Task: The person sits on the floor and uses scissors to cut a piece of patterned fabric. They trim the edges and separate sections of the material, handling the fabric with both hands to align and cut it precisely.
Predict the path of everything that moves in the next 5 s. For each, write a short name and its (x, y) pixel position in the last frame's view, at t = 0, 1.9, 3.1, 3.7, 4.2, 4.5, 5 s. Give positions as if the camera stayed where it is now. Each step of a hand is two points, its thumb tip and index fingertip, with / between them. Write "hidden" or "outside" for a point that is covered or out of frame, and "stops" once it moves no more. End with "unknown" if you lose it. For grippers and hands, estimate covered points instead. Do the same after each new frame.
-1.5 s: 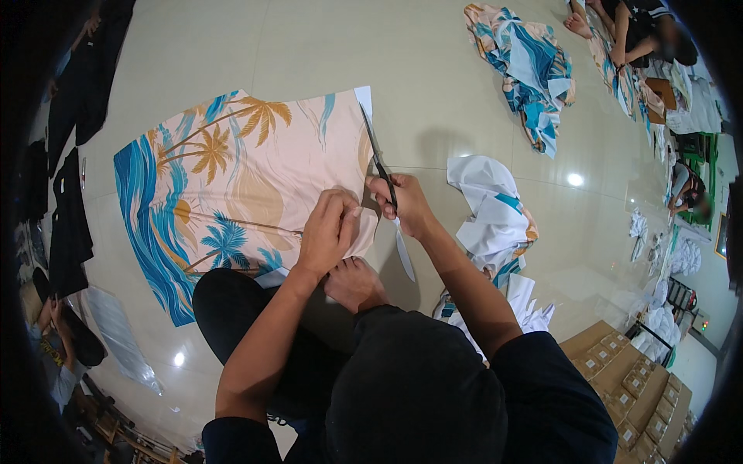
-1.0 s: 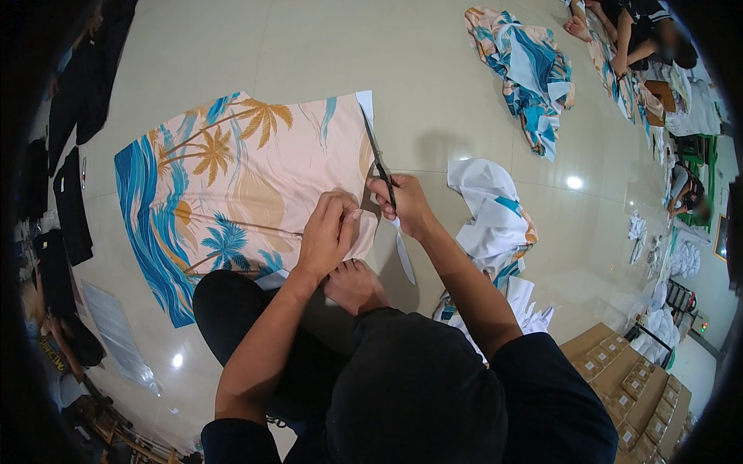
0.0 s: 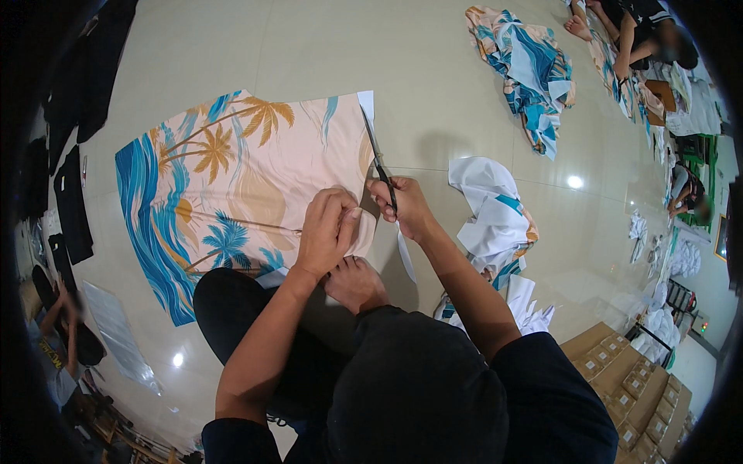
black tailor's scissors: (378, 162) (377, 161) (374, 153) (373, 151) (373, 147) (378, 111) (356, 173)
peach palm-print fabric panel: (244, 193) (243, 193) (244, 193) (243, 194) (244, 194) (212, 197) (203, 190)
left hand: (354, 212)/(350, 206) (353, 213)/(349, 207) (353, 214)/(347, 208) (350, 214)/(345, 207) (348, 213)/(343, 205) (238, 173)/(239, 173) (227, 187)/(195, 178)
right hand: (371, 185)/(377, 194) (370, 184)/(372, 191) (364, 173)/(371, 183) (365, 174)/(371, 183) (365, 171)/(371, 182) (379, 147)/(395, 152) (379, 195)/(382, 175)

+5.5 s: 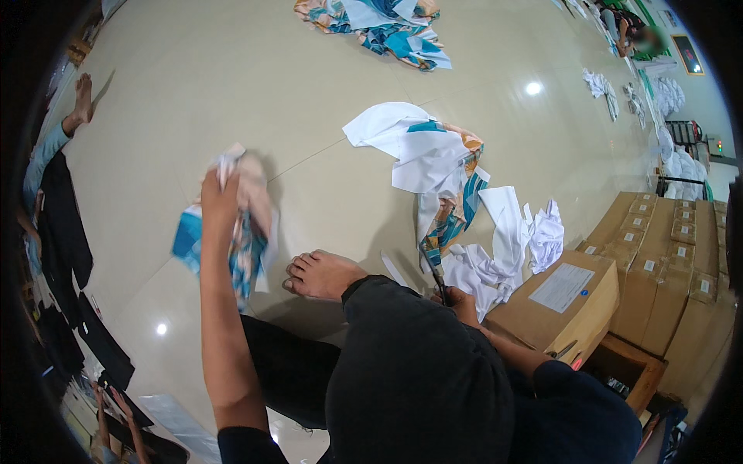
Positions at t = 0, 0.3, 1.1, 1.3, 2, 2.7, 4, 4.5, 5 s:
black tailor's scissors: (439, 282) (454, 286) (457, 295) (462, 295) (450, 229) (434, 201) (422, 204) stops
peach palm-print fabric panel: (236, 226) (369, 25) (369, 32) stops
white fabric with printed sleeve panels: (432, 162) (432, 162) (394, 149) (337, 145) (207, 172) (207, 194) (273, 223) (187, 140) (247, 150)
left hand: (234, 173)/(229, 167) outside (346, 175)/(346, 168) (239, 159)/(237, 154) (195, 212)/(178, 205) (142, 230)/(152, 214) (212, 278)/(206, 268) (71, 311)/(61, 281) (165, 286)/(159, 272)
right hand: (434, 301)/(439, 296) (446, 306)/(452, 305) (450, 317)/(460, 317) (452, 317)/(463, 318) (442, 254)/(462, 255) (444, 230)/(457, 213) (240, 202)/(243, 184) outside (393, 101)/(384, 94)

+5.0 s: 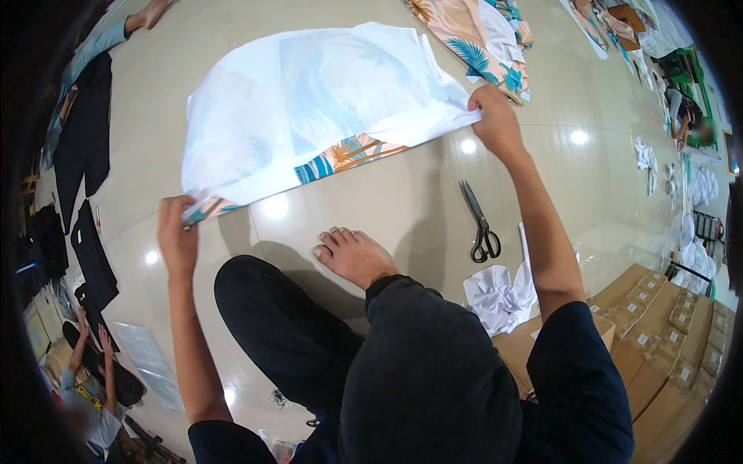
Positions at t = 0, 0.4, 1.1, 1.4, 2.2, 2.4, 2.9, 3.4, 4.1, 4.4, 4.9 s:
white fabric with printed sleeve panels: (325, 110) (330, 119) (323, 135) (325, 136) (340, 145) stops
left hand: (190, 218)/(189, 201) (226, 219)/(226, 207) (209, 243)/(209, 233) (209, 260)/(207, 253) (192, 183)/(198, 185) (192, 177)/(197, 178) (190, 172)/(195, 173) (193, 166)/(197, 170) stops
right hand: (479, 116)/(474, 106) (401, 158)/(396, 141) (350, 205)/(347, 195) (440, 182)/(436, 173) (455, 94)/(455, 89) (453, 89)/(455, 86) (462, 75)/(462, 74) (457, 73)/(460, 70) stops

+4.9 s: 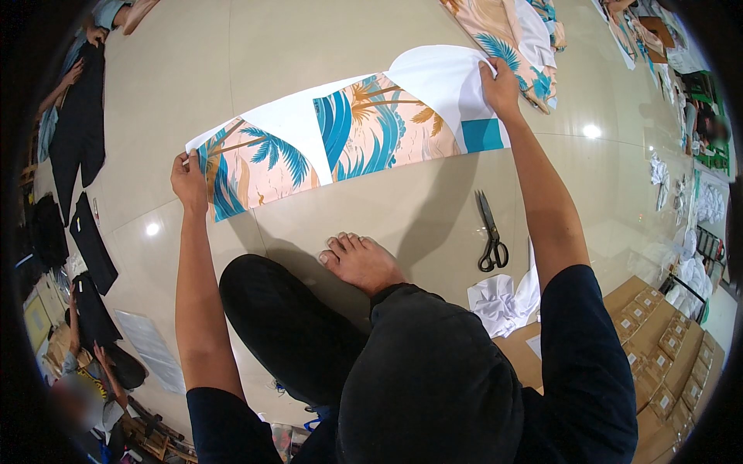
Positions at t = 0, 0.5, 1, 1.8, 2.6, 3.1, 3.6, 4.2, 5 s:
white fabric with printed sleeve panels: (348, 130) (351, 128) (349, 127) (350, 128) (350, 129) (349, 129) (335, 138) stops
left hand: (192, 150)/(194, 153) (204, 162)/(190, 162) (182, 179)/(170, 175) (397, 137)/(385, 103) (384, 140)/(376, 108) (326, 124)/(306, 96) unknown
right hand: (481, 62)/(487, 60) (487, 69)/(499, 57) (456, 115)/(463, 94) (393, 76)/(388, 71) (385, 101)/(388, 73) (437, 106)/(457, 83) (413, 132)/(429, 105) (432, 85)/(431, 78) (431, 136)/(425, 123)

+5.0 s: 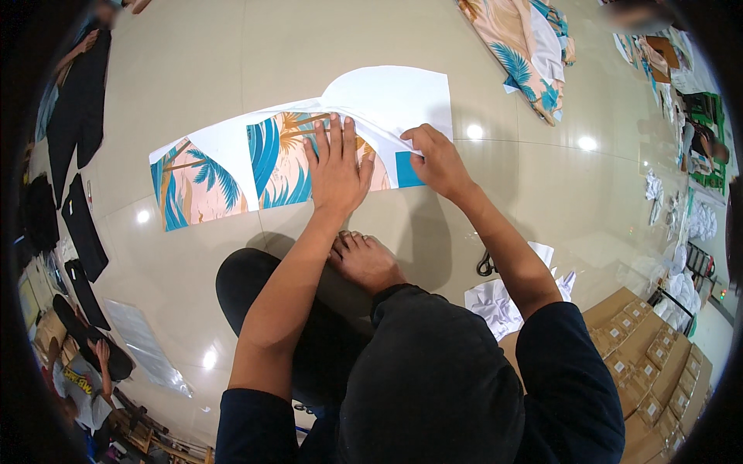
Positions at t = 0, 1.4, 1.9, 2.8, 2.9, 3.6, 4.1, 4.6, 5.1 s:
black tailor's scissors: (486, 258) (486, 258) (486, 258) (486, 258) (486, 258) (486, 258) (494, 249) (496, 250) (432, 252)
white fabric with printed sleeve panels: (297, 157) (299, 156) (297, 156) (301, 150) (303, 150) stops
left hand: (368, 155)/(346, 119) (330, 135)/(318, 107) (334, 137)/(327, 106) (289, 125)/(275, 94) (288, 125)/(274, 93) (379, 166)/(356, 124) (388, 174)/(359, 125) (388, 174)/(358, 126) (372, 158)/(344, 120)
right hand: (415, 154)/(408, 140) (439, 78)/(446, 66) (442, 77)/(446, 64) (363, 148)/(381, 106) (366, 145)/(385, 104) (469, 231)/(489, 213) (484, 277)/(496, 262) (477, 275)/(478, 269) (416, 267)/(424, 274)

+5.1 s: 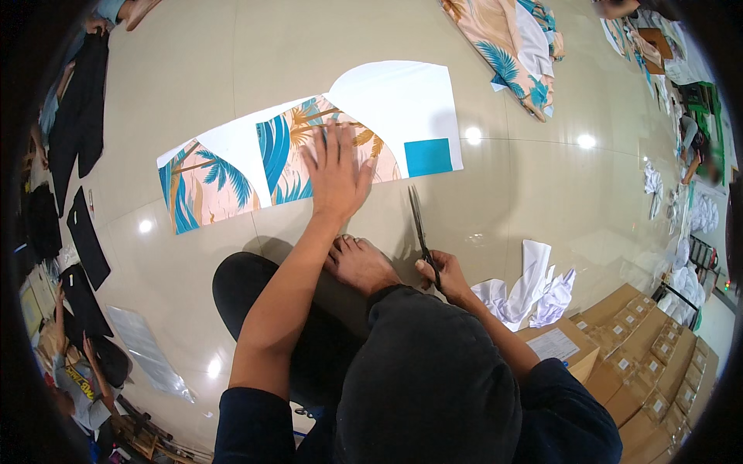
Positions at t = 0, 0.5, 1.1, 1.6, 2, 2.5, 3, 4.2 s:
black tailor's scissors: (423, 241) (411, 222) (409, 217) (410, 218) (411, 219) (413, 211) (412, 203) (413, 201)
left hand: (369, 159)/(342, 124) (346, 148)/(313, 120) unknown
right hand: (414, 263)/(423, 270) (402, 239)/(409, 249) (401, 232)/(408, 245) (401, 233)/(409, 247) (402, 236)/(409, 247) (405, 230)/(413, 240) (404, 221)/(412, 232) (410, 223)/(422, 234)

